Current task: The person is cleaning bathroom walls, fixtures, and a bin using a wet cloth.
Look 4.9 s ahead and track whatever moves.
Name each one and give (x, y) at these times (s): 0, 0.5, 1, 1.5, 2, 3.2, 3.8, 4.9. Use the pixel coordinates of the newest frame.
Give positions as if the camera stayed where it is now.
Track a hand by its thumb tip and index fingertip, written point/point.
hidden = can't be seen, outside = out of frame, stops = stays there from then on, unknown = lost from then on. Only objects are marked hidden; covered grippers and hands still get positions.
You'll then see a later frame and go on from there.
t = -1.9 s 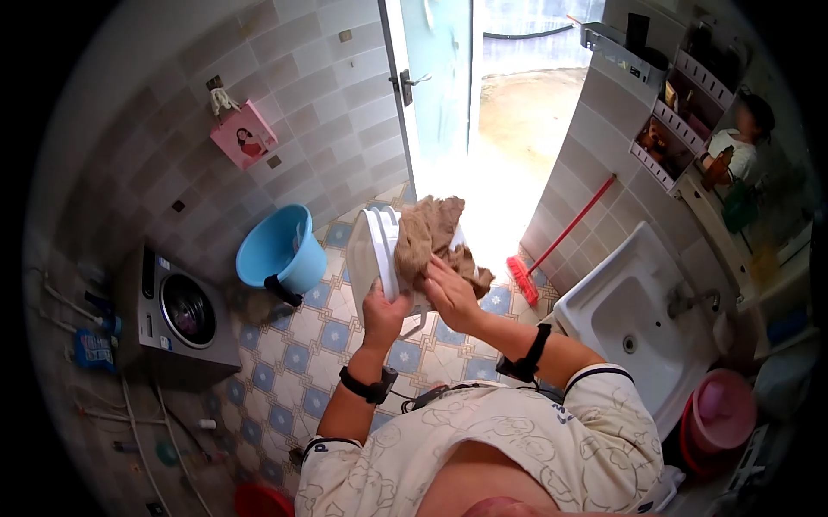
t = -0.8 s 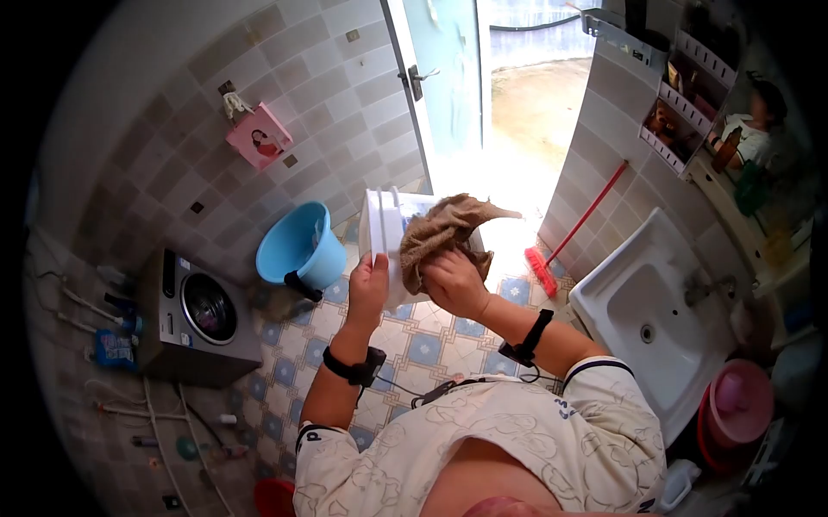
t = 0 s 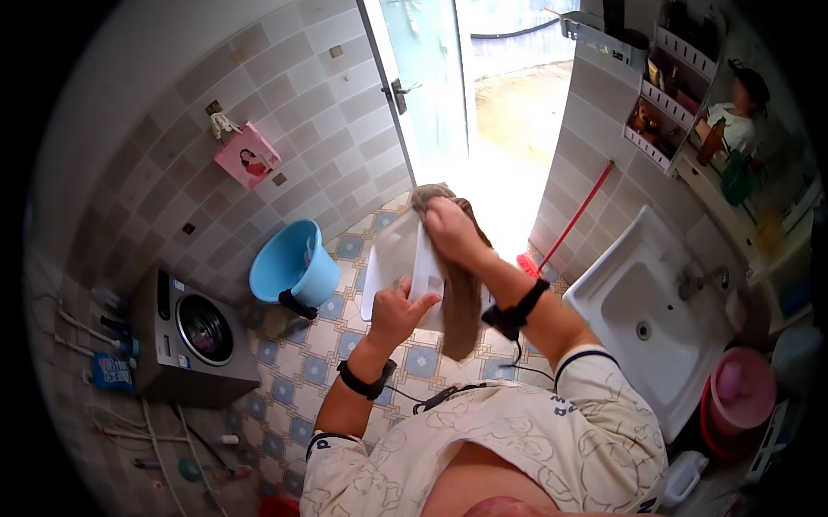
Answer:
white plastic bin with label: (417, 269) (413, 278) (395, 273) (426, 283) (424, 265) (450, 244) (449, 251) (433, 258)
brown cleaning cloth: (457, 271) (416, 239) (439, 277) (484, 276) (478, 251) (455, 234) (521, 273) (497, 258)
left hand: (439, 292)/(419, 291) (434, 298)/(432, 273) (431, 310)/(423, 299) (414, 300)/(412, 293) (438, 282)/(435, 269) (429, 270)/(437, 258) (451, 327)/(455, 305) (382, 268)/(400, 269)
right hand: (429, 211)/(424, 206) (408, 261)/(404, 253) (421, 235)/(415, 232) (480, 235)/(466, 230) (452, 261)/(454, 251) (435, 278)/(427, 273) (494, 209)/(484, 220) (478, 183)/(471, 194)

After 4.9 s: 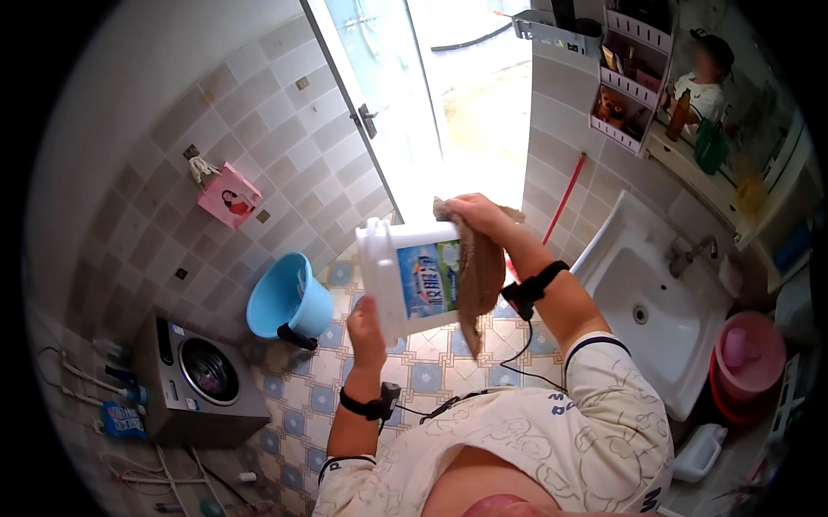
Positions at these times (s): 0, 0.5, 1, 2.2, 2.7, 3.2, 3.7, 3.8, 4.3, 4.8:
white plastic bin with label: (414, 277) (383, 279) (376, 251) (281, 304) (252, 312) (229, 301) (189, 340) (185, 348) (161, 348) (134, 349)
brown cleaning cloth: (477, 268) (451, 244) (477, 244) (346, 296) (280, 325) (272, 331) (219, 359) (205, 366) (180, 362) (143, 355)
left hand: (365, 293)/(383, 291) (328, 304)/(352, 282) (321, 303)/(340, 279) (287, 369)/(295, 367) (254, 349)/(249, 346) (234, 332)/(224, 340) (198, 371)/(191, 371) (191, 377)/(186, 378) (165, 373)/(162, 376) (134, 366)/(132, 369)
right hand: (448, 198)/(443, 209) (433, 260)/(421, 234) (463, 206)/(449, 193) (322, 303)/(321, 292) (291, 347)/(282, 344) (240, 340)/(233, 340) (195, 374)/(194, 372) (184, 374)/(182, 372) (157, 365)/(155, 356) (144, 355)/(149, 352)

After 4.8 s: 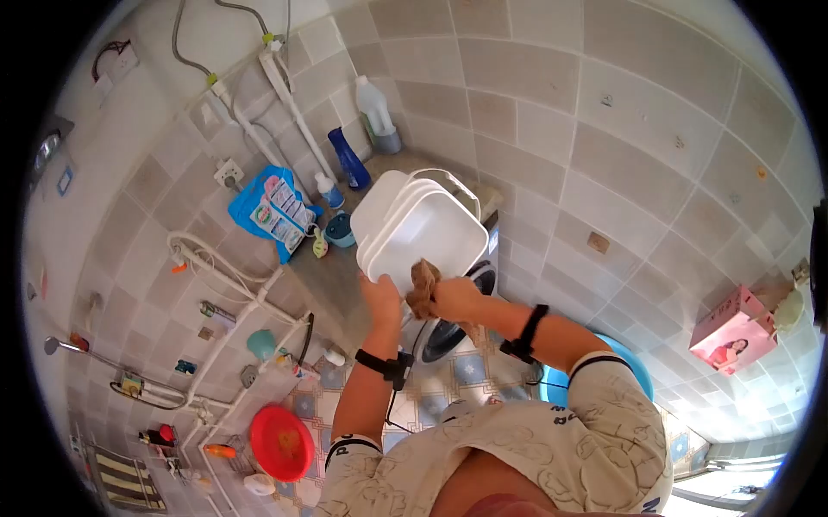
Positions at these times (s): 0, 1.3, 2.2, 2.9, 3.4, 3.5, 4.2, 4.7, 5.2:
white plastic bin with label: (418, 233) (402, 158) stops
brown cleaning cloth: (426, 290) (453, 201) (398, 212) (364, 261) (295, 276) (330, 296) (385, 312) stops
left hand: (385, 271)/(374, 258) (376, 154)/(379, 166) (344, 170)/(357, 168) (275, 236)/(285, 231) (246, 282)/(251, 276) (279, 312)/(278, 302) (439, 419)/(455, 411) outside (660, 516)/(665, 515)
right hand: (429, 303)/(440, 298) (458, 180)/(459, 166) (471, 169)/(477, 171) (444, 223)/(447, 217) (355, 260)/(346, 250) (370, 307)/(358, 296) (524, 489)/(530, 478) unknown

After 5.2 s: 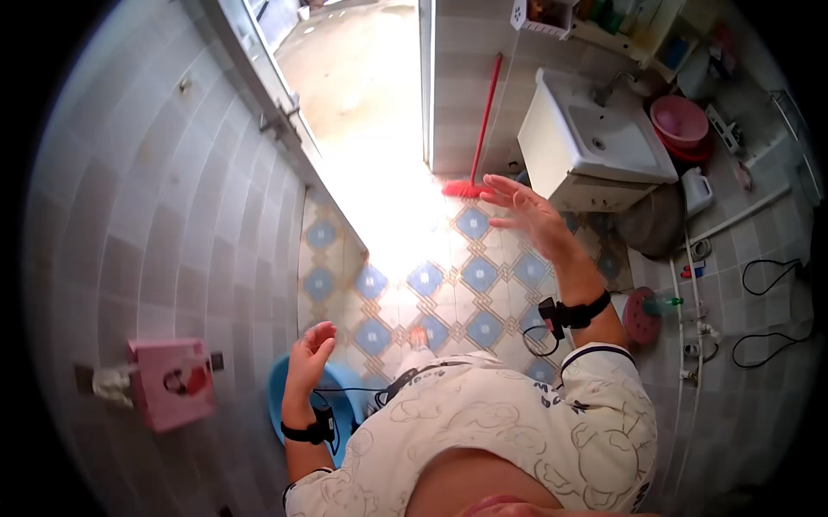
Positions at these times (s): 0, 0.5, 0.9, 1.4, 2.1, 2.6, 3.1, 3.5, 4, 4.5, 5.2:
left hand: (335, 342)/(333, 326) (417, 139)/(406, 133) (391, 65)/(387, 68) (332, 41)/(329, 45) (373, 31)/(370, 33) (392, 63)/(389, 59) (445, 89)/(445, 86) (539, 153)/(544, 155) (631, 345)/(636, 346) (643, 391)/(640, 384) (665, 468)/(663, 463)
right hand: (520, 200)/(493, 185) (445, 83)/(420, 96) (424, 25)/(408, 39) (377, 17)/(371, 27) (389, 8)/(387, 13) (436, 46)/(444, 48) (487, 69)/(498, 74) (515, 251)/(530, 263) (485, 514)/outside outside outside

